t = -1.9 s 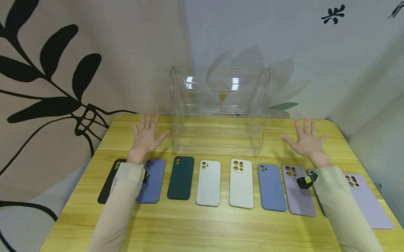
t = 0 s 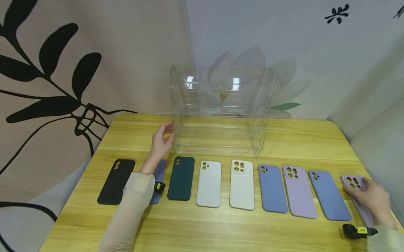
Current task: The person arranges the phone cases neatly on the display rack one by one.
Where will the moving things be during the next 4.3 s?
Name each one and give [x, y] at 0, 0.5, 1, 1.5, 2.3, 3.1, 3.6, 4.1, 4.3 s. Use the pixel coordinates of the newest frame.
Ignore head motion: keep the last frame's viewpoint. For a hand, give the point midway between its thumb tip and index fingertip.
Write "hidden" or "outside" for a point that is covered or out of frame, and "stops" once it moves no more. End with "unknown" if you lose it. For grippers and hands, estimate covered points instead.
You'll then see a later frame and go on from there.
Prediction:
lilac phone case: [367, 202] [366, 200] [362, 188] [350, 173] [317, 145] [271, 110] [225, 96] [199, 78] [196, 76]
right hand: [352, 181] [355, 180] [353, 167] [341, 153] [308, 126] [262, 91] [218, 77] [195, 59] [193, 57]

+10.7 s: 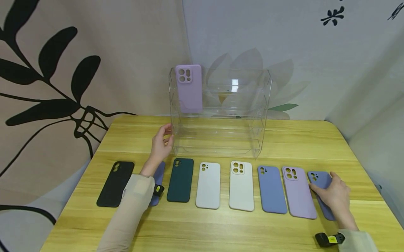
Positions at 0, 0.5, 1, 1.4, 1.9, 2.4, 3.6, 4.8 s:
blue phone case: [328, 196] [327, 193] [322, 183] [316, 176] [308, 168] [296, 159] [265, 133] [233, 105]
right hand: [319, 179] [319, 176] [315, 167] [310, 161] [302, 152] [291, 144] [258, 120] [227, 90]

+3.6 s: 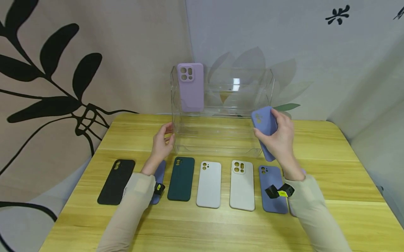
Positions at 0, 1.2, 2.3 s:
blue phone case: [268, 134] [236, 104] hidden
right hand: [260, 120] [230, 89] unknown

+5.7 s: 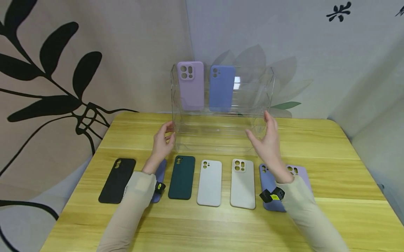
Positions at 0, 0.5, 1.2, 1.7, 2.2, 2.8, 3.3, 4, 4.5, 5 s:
lilac phone case: [300, 192] [300, 192] [300, 192] [300, 192] [300, 190] [300, 191] [301, 184] [298, 168] [290, 152] [278, 136]
right hand: [252, 121] [268, 136] [286, 160] [292, 172] [292, 174] [293, 173] [296, 166] [295, 150] [286, 134] [274, 118]

